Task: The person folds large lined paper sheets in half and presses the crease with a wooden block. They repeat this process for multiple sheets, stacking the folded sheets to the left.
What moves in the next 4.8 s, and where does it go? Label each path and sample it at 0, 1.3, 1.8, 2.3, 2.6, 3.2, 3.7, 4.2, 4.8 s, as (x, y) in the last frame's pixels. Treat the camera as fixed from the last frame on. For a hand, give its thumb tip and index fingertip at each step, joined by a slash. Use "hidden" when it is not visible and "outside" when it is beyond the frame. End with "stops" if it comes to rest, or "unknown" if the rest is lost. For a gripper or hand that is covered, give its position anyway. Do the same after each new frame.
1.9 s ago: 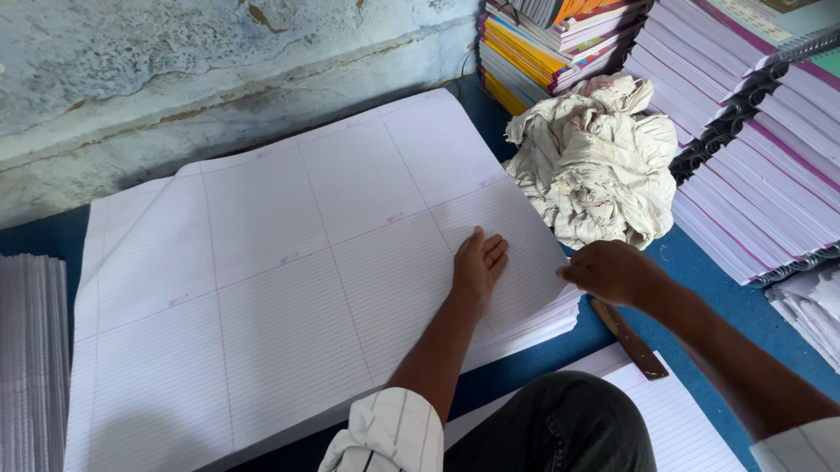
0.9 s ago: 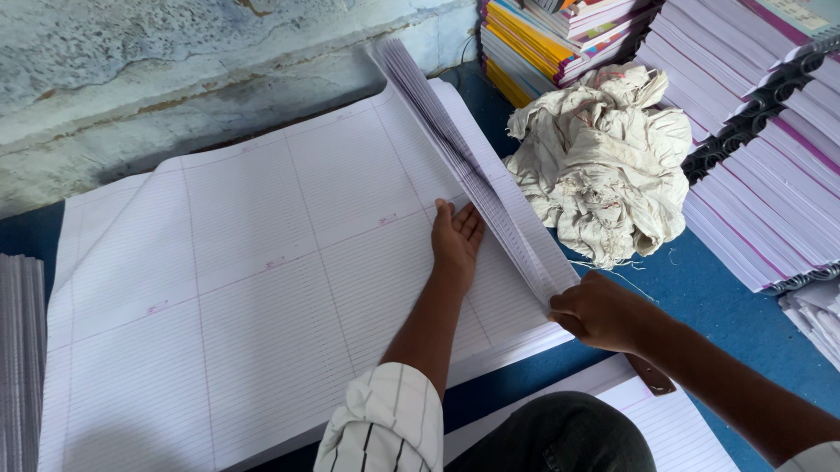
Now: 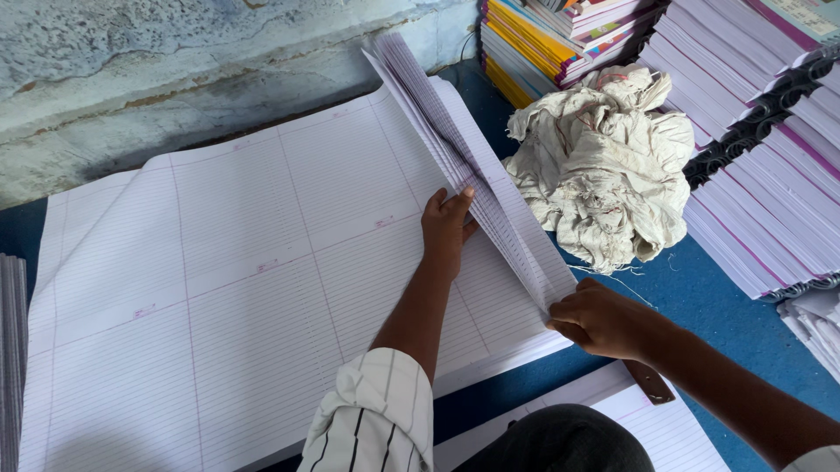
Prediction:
left hand: (472, 189)/(444, 194) (482, 193)/(469, 195) (480, 196)/(469, 196) (479, 203)/(475, 194) (476, 221)/(444, 173) (482, 197)/(470, 190) (476, 203)/(480, 212) (473, 200)/(476, 214) (453, 197)/(459, 208)
right hand: (553, 335)/(552, 330) (549, 332)/(549, 329) (550, 335)/(548, 330) (550, 336)/(550, 332) (549, 334)/(546, 328) (549, 334)/(549, 329) (548, 333)/(549, 330) (542, 329)/(574, 323) (475, 191)/(486, 210)

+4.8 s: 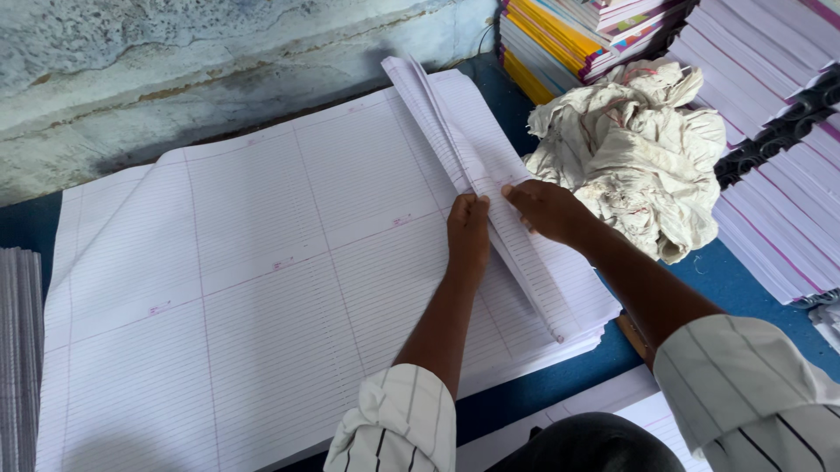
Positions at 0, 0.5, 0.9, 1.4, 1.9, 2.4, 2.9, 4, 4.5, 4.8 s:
bunch of large lined paper sheets: (315, 256) (323, 252) (333, 253) (339, 251) (340, 249) (340, 250) (331, 254) (335, 261) (296, 270) (271, 278)
left hand: (485, 196)/(491, 207) (491, 191)/(463, 173) (553, 241)/(544, 220) (588, 342)/(572, 251) (598, 344)/(562, 253) (560, 245)/(542, 235) (507, 188)/(486, 195) (326, 250)/(324, 258) (268, 295)/(261, 302) (239, 309)/(232, 318)
right hand: (507, 190)/(516, 209) (516, 166)/(523, 177) (533, 172)/(541, 173) (533, 171)/(545, 174) (550, 179)/(561, 190) (530, 166)/(543, 173) (475, 166)/(496, 177) (405, 217)/(421, 190) (369, 247)/(387, 196) (351, 258)/(367, 202)

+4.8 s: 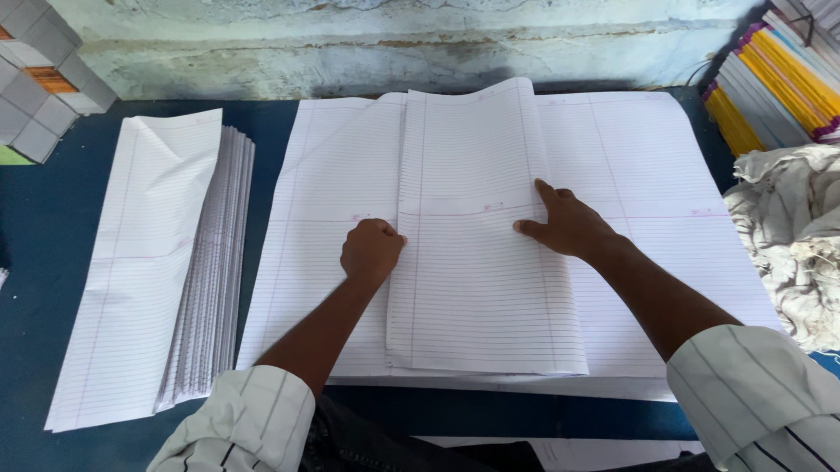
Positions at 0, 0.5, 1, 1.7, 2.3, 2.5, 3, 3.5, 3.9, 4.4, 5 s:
bunch of large lined paper sheets: (440, 223) (424, 224) (409, 225) (395, 222) stops
left hand: (404, 240)/(395, 246) (369, 243)/(360, 250) (333, 243)/(323, 250) (291, 241)/(283, 247) (287, 242)/(278, 249) (287, 242)/(277, 246) (286, 242)/(273, 237) (282, 242)/(273, 237) (282, 241)/(276, 237) (279, 235)/(276, 237) (276, 239)/(273, 228)
right hand: (519, 227)/(544, 183) (499, 230)/(521, 185) (482, 229)/(503, 186) (462, 225)/(484, 182) (460, 225)/(481, 183) (462, 219)/(483, 182) (476, 195)/(492, 175) (472, 201)/(488, 177) (469, 208)/(484, 177) (464, 215)/(477, 177) (464, 217)/(469, 191)

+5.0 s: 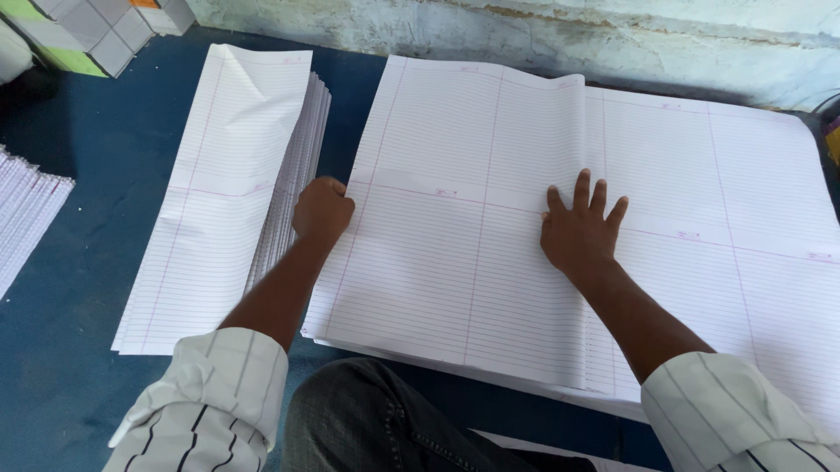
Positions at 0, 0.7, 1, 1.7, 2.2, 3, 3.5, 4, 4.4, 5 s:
left hand: (345, 203)/(343, 191) (475, 211)/(477, 187) (514, 244)/(500, 194) (512, 244)/(515, 194) (521, 252)/(510, 189) stops
right hand: (547, 216)/(555, 188) (548, 218)/(554, 191) (548, 220)/(555, 192) (550, 219)/(556, 192) (613, 233)/(605, 223) (834, 305)/(818, 312) outside outside outside outside

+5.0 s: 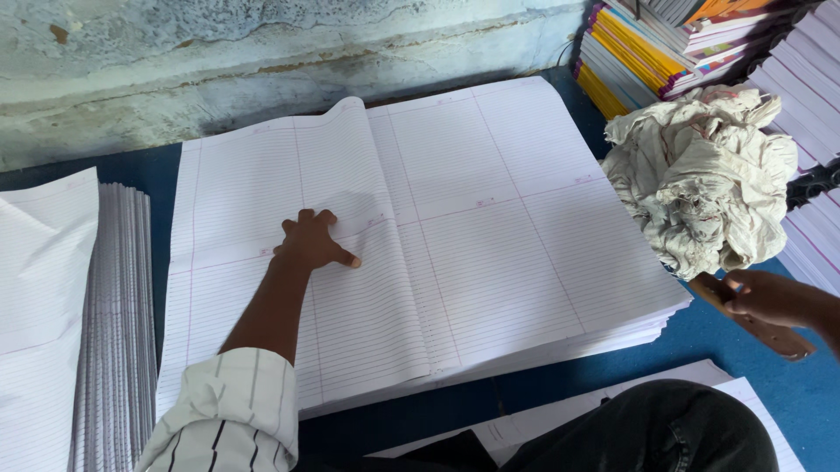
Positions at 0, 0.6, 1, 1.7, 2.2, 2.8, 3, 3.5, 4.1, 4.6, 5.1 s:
flat brown wooden block: (749, 317) (636, 240) (580, 222) (431, 220) (384, 242) (390, 244) (389, 237) (387, 215) (383, 189) (380, 168) (374, 148)
right hand: (726, 309)/(723, 289) (633, 245)/(618, 220) (592, 227)/(568, 204) (433, 220)/(427, 204) (400, 248)/(385, 230) (410, 250)/(391, 234) (408, 243)/(393, 226) (403, 223)/(391, 205) (398, 197)/(390, 178) (395, 179)/(388, 159) (386, 159)/(382, 140)

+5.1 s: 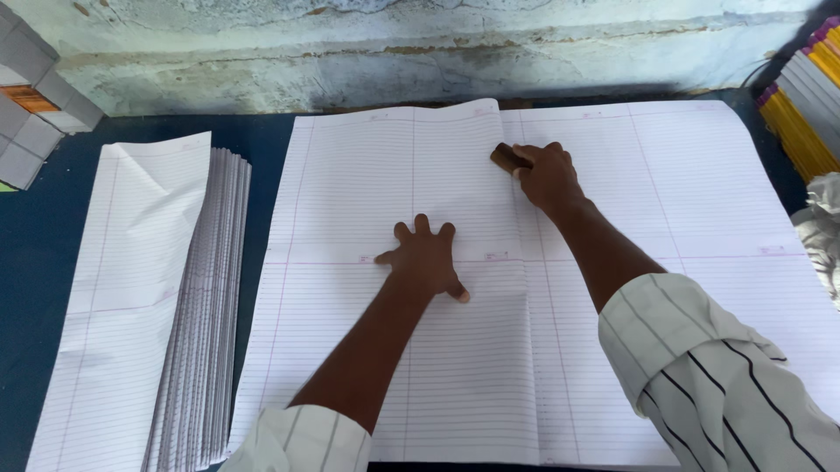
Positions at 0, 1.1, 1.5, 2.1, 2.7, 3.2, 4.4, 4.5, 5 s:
flat brown wooden block: (512, 161) (502, 123) (500, 118) (499, 135) (500, 161) (504, 183) (515, 251) (515, 255) (525, 277)
right hand: (516, 173)/(515, 148) (502, 134)/(509, 110) (501, 130)/(508, 106) (500, 143)/(501, 121) (505, 171)/(499, 147) (509, 192)/(500, 167) (524, 259)/(507, 237) (525, 264)/(506, 241) (536, 288)/(515, 264)

